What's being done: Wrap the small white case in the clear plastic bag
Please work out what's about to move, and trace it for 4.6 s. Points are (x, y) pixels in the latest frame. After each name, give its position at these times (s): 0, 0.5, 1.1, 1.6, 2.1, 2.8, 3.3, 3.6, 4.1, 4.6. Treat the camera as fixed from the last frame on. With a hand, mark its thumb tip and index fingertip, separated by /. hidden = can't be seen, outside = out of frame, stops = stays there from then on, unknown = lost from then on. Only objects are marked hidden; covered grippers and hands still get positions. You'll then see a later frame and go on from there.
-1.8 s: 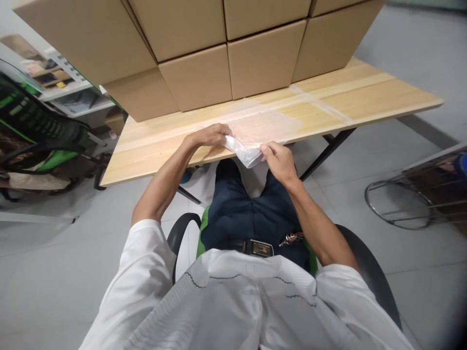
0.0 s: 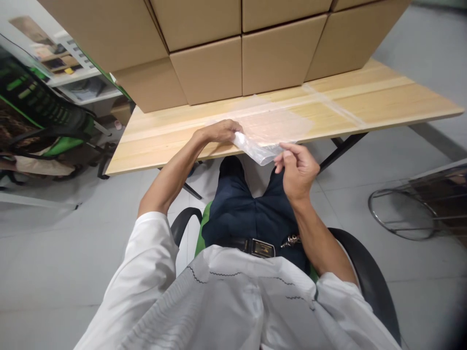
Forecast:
small white case: (242, 140) (240, 138) (238, 140) (238, 140) (242, 140) (244, 140) (248, 138) (251, 137) (241, 142) (240, 144)
left hand: (231, 141)/(239, 141) (234, 141)/(240, 142) (227, 137)/(235, 131) (227, 136)/(229, 137) (234, 141)/(242, 136) (235, 144)/(244, 138) (245, 138)/(245, 139) (242, 137)/(243, 139) (234, 143)/(234, 144) (234, 144)/(235, 145)
right hand: (284, 148)/(274, 145) (240, 140)/(242, 137) (245, 138)/(243, 136) (246, 139)/(246, 138) (248, 138)/(245, 137) (250, 139)/(244, 139) (253, 137)/(251, 147) (263, 134)/(263, 135) (264, 136)/(264, 133) (275, 119)/(282, 120)

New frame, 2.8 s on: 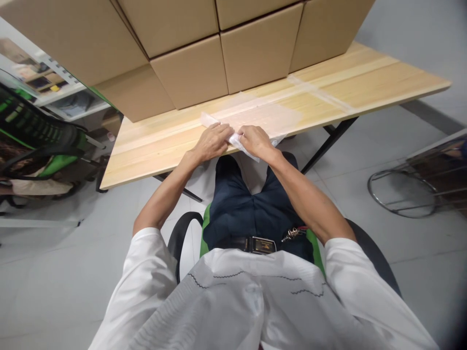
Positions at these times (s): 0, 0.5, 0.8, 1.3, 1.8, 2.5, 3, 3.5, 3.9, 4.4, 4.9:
clear plastic bag: (253, 121) (252, 121) (252, 124) (249, 127) (251, 131) (242, 109) (241, 115) (246, 115) stops
small white case: (235, 139) (238, 136) (241, 135) (232, 141) (231, 144) hidden hidden (250, 130) (248, 129) stops
left hand: (226, 144)/(235, 137) (235, 136)/(236, 138) (232, 137)/(234, 138) (225, 143)/(226, 144) (225, 145)/(227, 145) (236, 146)/(240, 140) (247, 134)/(248, 125) (240, 137)/(244, 132) (235, 133)/(233, 140) (234, 127)/(230, 133) (227, 130)/(227, 131)
right hand: (241, 137)/(235, 138) (242, 135)/(243, 145) (252, 131)/(253, 132) (253, 133)/(253, 130) (264, 114)/(272, 114) (260, 60)/(247, 56) (251, 123)/(242, 117) (257, 131)/(251, 131) (259, 128)/(255, 129) (261, 122)/(263, 127) (264, 120)/(267, 121)

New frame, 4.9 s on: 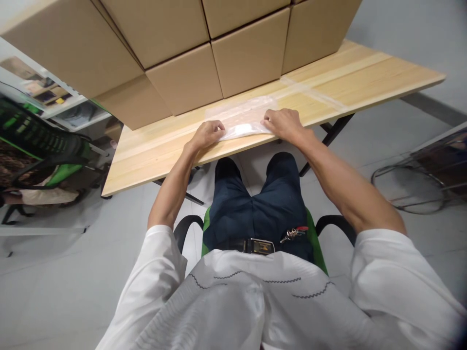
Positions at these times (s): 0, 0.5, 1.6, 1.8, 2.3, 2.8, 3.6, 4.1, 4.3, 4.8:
small white case: (243, 128) (240, 129) (231, 131) (231, 131) (231, 132) (236, 132) (244, 131) stops
left hand: (223, 134)/(223, 134) (219, 133)/(221, 134) (203, 129)/(201, 126) (205, 124)/(199, 125) (204, 136)/(207, 131) (227, 128)/(223, 121) (245, 132)/(243, 131) (243, 133)/(243, 132) (243, 133)/(243, 131) (244, 133)/(244, 128)
right hand: (258, 122)/(262, 123) (242, 125)/(241, 116) (238, 138)/(230, 127) (239, 138)/(231, 127) (239, 138)/(230, 127) (237, 137)/(231, 116) (241, 139)/(238, 113) (267, 130)/(270, 117) (270, 125)/(272, 109) (249, 136)/(243, 121)

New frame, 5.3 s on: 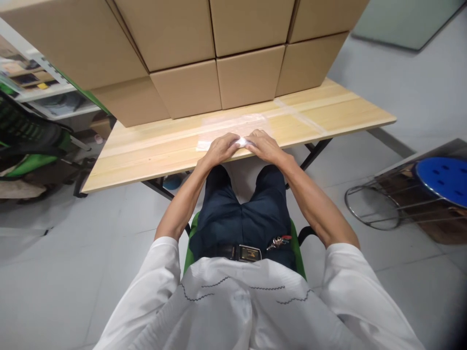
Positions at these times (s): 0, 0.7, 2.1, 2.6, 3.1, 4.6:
small white case: (242, 142) (237, 141) (234, 140) stops
left hand: (239, 145)/(241, 139) (238, 146)/(238, 138) (236, 145)/(234, 137) (237, 142)/(234, 137) (234, 137)/(230, 139) (223, 141)/(217, 139)
right hand: (246, 146)/(241, 142) (238, 146)/(232, 136) (242, 144)/(234, 137) (242, 142)/(234, 134) (242, 137)/(235, 131) (253, 133)/(251, 136)

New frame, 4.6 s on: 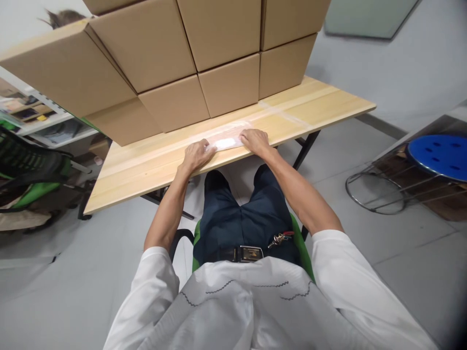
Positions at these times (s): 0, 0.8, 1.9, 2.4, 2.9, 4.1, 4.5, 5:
clear plastic bag: (226, 139) (222, 140) (217, 142) (219, 140) (217, 140) (222, 136) stops
small white case: (226, 143) (222, 145) hidden hidden hidden (242, 136) stops
left hand: (214, 148)/(209, 147) (200, 147)/(199, 155) (253, 127)/(248, 124) (237, 133)/(234, 139) stops

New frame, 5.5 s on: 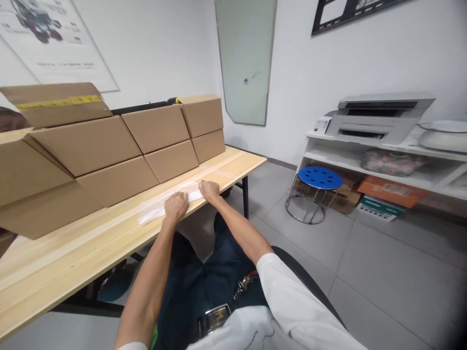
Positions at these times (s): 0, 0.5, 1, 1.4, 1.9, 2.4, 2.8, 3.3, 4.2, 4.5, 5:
clear plastic bag: (174, 199) (176, 201) (176, 201) (177, 202) (177, 202) (177, 201) (177, 202) (177, 202) (188, 203) (184, 203) (182, 206)
left hand: (184, 193)/(184, 199) (187, 197)/(184, 198) (187, 197)/(185, 198) (187, 197)/(185, 199) (188, 197)/(185, 199) (188, 197)/(185, 199) (187, 197)/(185, 199) (187, 197)/(185, 200) (191, 198)/(189, 199) stops

